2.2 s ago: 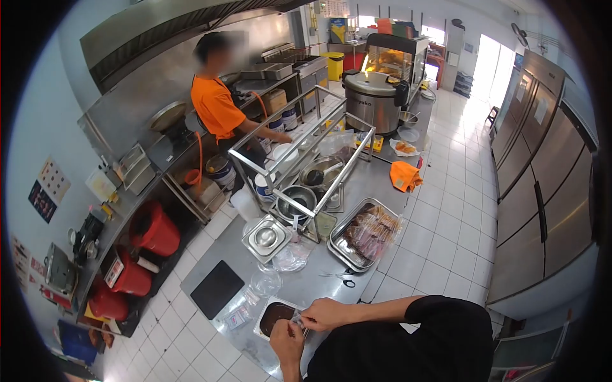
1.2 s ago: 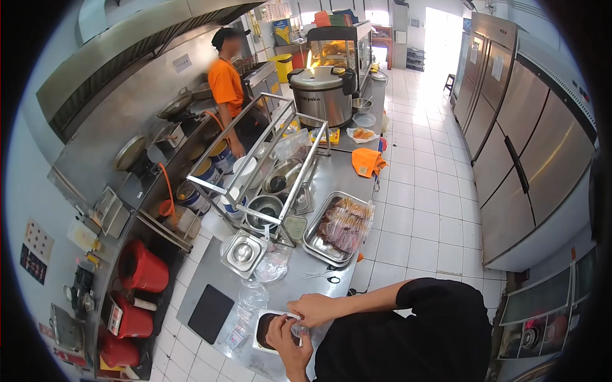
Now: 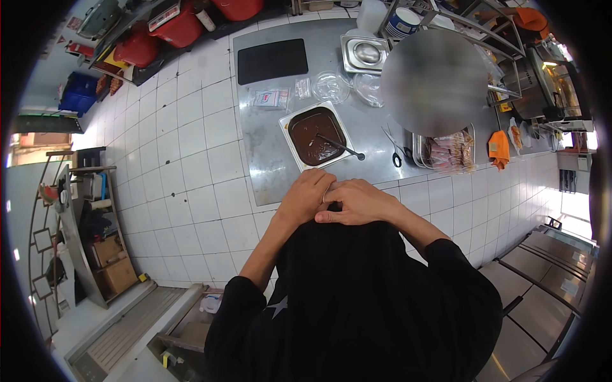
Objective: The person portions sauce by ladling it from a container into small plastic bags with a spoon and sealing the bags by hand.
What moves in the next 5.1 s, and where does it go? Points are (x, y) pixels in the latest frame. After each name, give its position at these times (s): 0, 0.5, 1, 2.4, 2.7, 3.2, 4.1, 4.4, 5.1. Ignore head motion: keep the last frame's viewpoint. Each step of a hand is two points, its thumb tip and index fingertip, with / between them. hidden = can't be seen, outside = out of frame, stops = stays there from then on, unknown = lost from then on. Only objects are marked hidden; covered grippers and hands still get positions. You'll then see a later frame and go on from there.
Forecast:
black ladle: (335, 144) (335, 144) (333, 137) (368, 102) (366, 99) (364, 103) (373, 105) stops
small clear zip bag: (327, 198) (298, 170) (274, 163) (289, 133) (287, 131) (310, 124) (317, 115) (317, 114) (317, 107)
left hand: (329, 196)/(333, 181) (313, 170)/(305, 161) (294, 160)/(284, 150) (298, 136)/(293, 124) (296, 134)/(291, 122) (314, 130)/(311, 115) (342, 117)/(334, 100) (342, 116)/(333, 99) (343, 110)/(330, 96)
right hand: (318, 222)/(330, 210) (373, 156)/(377, 151) (355, 120)/(344, 124) (439, 106)/(427, 108) (438, 105)/(426, 107) (438, 106)/(426, 110) (466, 121)/(442, 120) (470, 128)/(445, 125) (473, 154)/(449, 143)

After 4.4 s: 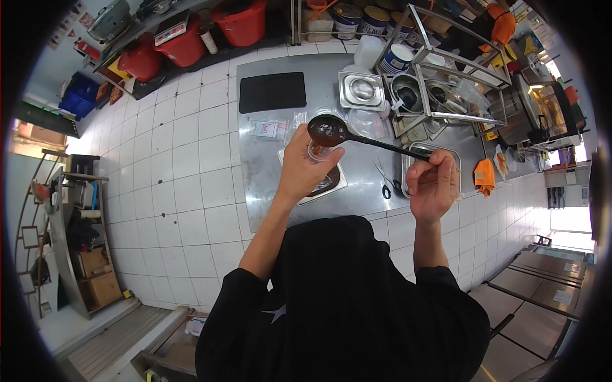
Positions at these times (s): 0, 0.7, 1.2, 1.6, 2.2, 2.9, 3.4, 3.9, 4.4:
black ladle: (368, 141) (370, 140) (367, 138) (366, 139) (331, 166) stops
small clear zip bag: (319, 150) (320, 143) (318, 144) (320, 146) (278, 182) (356, 201) (386, 183) (437, 185) (465, 190)
left hand: (341, 153)/(334, 137) (343, 147)/(332, 134) (341, 146)/(330, 135) (344, 149)/(336, 133) (293, 182)/(286, 172) (370, 223)/(360, 148) (384, 185)/(383, 176) (430, 170)/(427, 171) (452, 177)/(452, 176)
right hand: (454, 163)/(432, 161) (456, 185)/(435, 177) (451, 176)/(431, 170) (436, 161)/(420, 159) (399, 157)/(383, 158) (371, 208)/(364, 201) (398, 187)/(393, 184) (451, 188)/(449, 184) (477, 193)/(477, 192)

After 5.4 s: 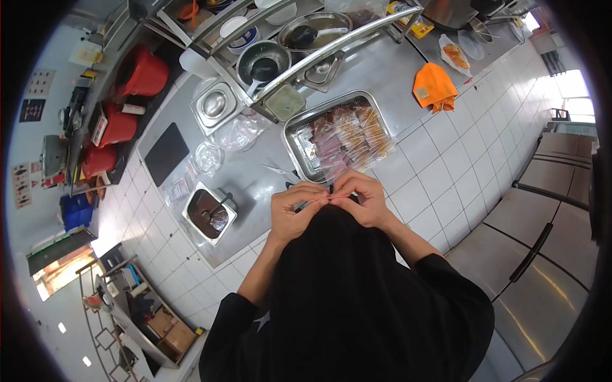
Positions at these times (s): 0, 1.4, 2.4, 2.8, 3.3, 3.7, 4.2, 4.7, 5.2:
small clear zip bag: (329, 196) (358, 157) hidden hidden hidden hidden hidden hidden hidden
small clear zip bag: hidden hidden hidden (245, 135) (254, 144) (254, 154) (192, 267) (190, 257) (200, 259)
left hand: (325, 201)/(325, 197) (353, 164)/(323, 140) (239, 244)/(237, 235) (211, 281)/(213, 274) (188, 318)/(190, 314) outside (196, 265)/(195, 262) (198, 258)/(196, 256) (199, 262)/(198, 261)
right hand: (335, 203)/(337, 200) (376, 157)/(376, 153) (247, 158)/(245, 150) (240, 137)/(248, 128) (255, 142)/(259, 139) (248, 160)/(254, 157) (194, 269)/(195, 264) (192, 264)/(197, 253) (201, 259)/(205, 259)

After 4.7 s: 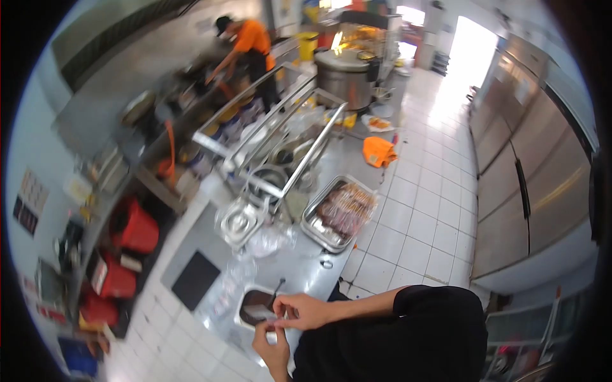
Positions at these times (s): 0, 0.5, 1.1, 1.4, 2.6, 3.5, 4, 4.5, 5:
black ladle: (274, 295) (274, 295) (274, 295) (274, 295) (274, 295) (274, 295) (267, 300) (264, 285) (257, 279)
small clear zip bag: (273, 323) (280, 327) (267, 326) (272, 330) (293, 334) (257, 343) (248, 349) (247, 341) (246, 330)
left hand: (280, 324)/(276, 323) (281, 330)/(279, 331) (271, 334)/(260, 330) (282, 325)/(263, 321) (293, 332)/(285, 324) (259, 336)/(252, 334) (251, 338)/(246, 339) (253, 333)/(247, 332) (252, 325)/(244, 323)
right hand: (279, 324)/(280, 314) (282, 326)/(285, 325) (275, 322)/(278, 317) (273, 325)/(274, 321) (295, 358)/(304, 335) (276, 278)/(280, 279) (264, 286)/(264, 292) (274, 261)/(270, 268) (274, 246)/(267, 255)

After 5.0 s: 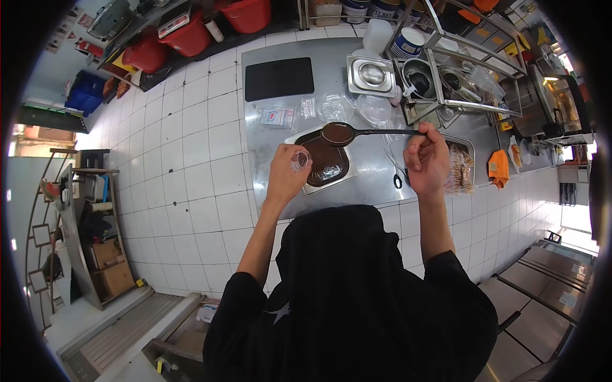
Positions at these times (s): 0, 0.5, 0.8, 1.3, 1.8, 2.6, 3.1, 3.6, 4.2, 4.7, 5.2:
black ladle: (371, 132) (368, 133) (372, 134) (373, 143) (360, 157) (357, 156) (367, 143) (369, 132) (349, 151) stops
small clear zip bag: (299, 161) (325, 153) (326, 149) (322, 145) (318, 146) (317, 142) (311, 141) (295, 146) (322, 183) (338, 189) (340, 172)
left hand: (310, 162)/(305, 153) (337, 153)/(333, 140) (345, 148)/(340, 135) (343, 144)/(338, 129) (339, 143)/(334, 129) (337, 141)/(330, 128) (335, 138)/(327, 123) (315, 144)/(304, 129) (340, 195)/(325, 133) (346, 209)/(358, 148) (329, 169)/(330, 166)
right hand: (433, 130)/(421, 129) (435, 131)/(421, 130) (449, 140)/(433, 140) (454, 171)/(431, 164) (439, 205)/(414, 197) (435, 224)/(420, 202) (441, 182)/(419, 173) (419, 148)/(406, 148) (366, 160)/(369, 139) (350, 196)/(352, 190) (354, 181)/(358, 178)

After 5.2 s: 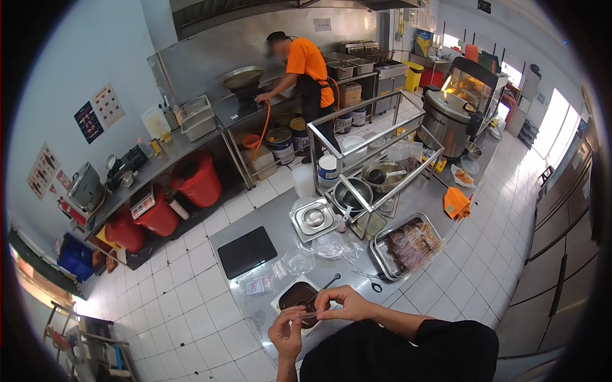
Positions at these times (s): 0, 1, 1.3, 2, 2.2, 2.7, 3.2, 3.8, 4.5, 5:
small clear zip bag: (308, 316) (315, 312) (316, 319) (340, 317) (345, 314) (404, 249) (405, 247) hidden hidden hidden
small clear zip bag: hidden hidden hidden hidden hidden hidden hidden hidden (373, 253) (354, 261)
left hand: (300, 317)/(299, 315) (312, 315)/(311, 313) (321, 317)/(317, 315) (339, 318)/(337, 315) (341, 316)/(341, 314) (298, 307)/(318, 303) (280, 320)/(301, 319) (292, 319)/(313, 319) (126, 366)/(127, 322) outside/(144, 332)
right hand: (320, 318)/(323, 314) (328, 314)/(328, 312) (329, 317)/(331, 315) (345, 318)/(346, 317) (352, 316)/(352, 314) (401, 242)/(400, 243) (407, 241)/(402, 237) (393, 244)/(394, 229) (368, 255)/(366, 247) (350, 262)/(349, 259)

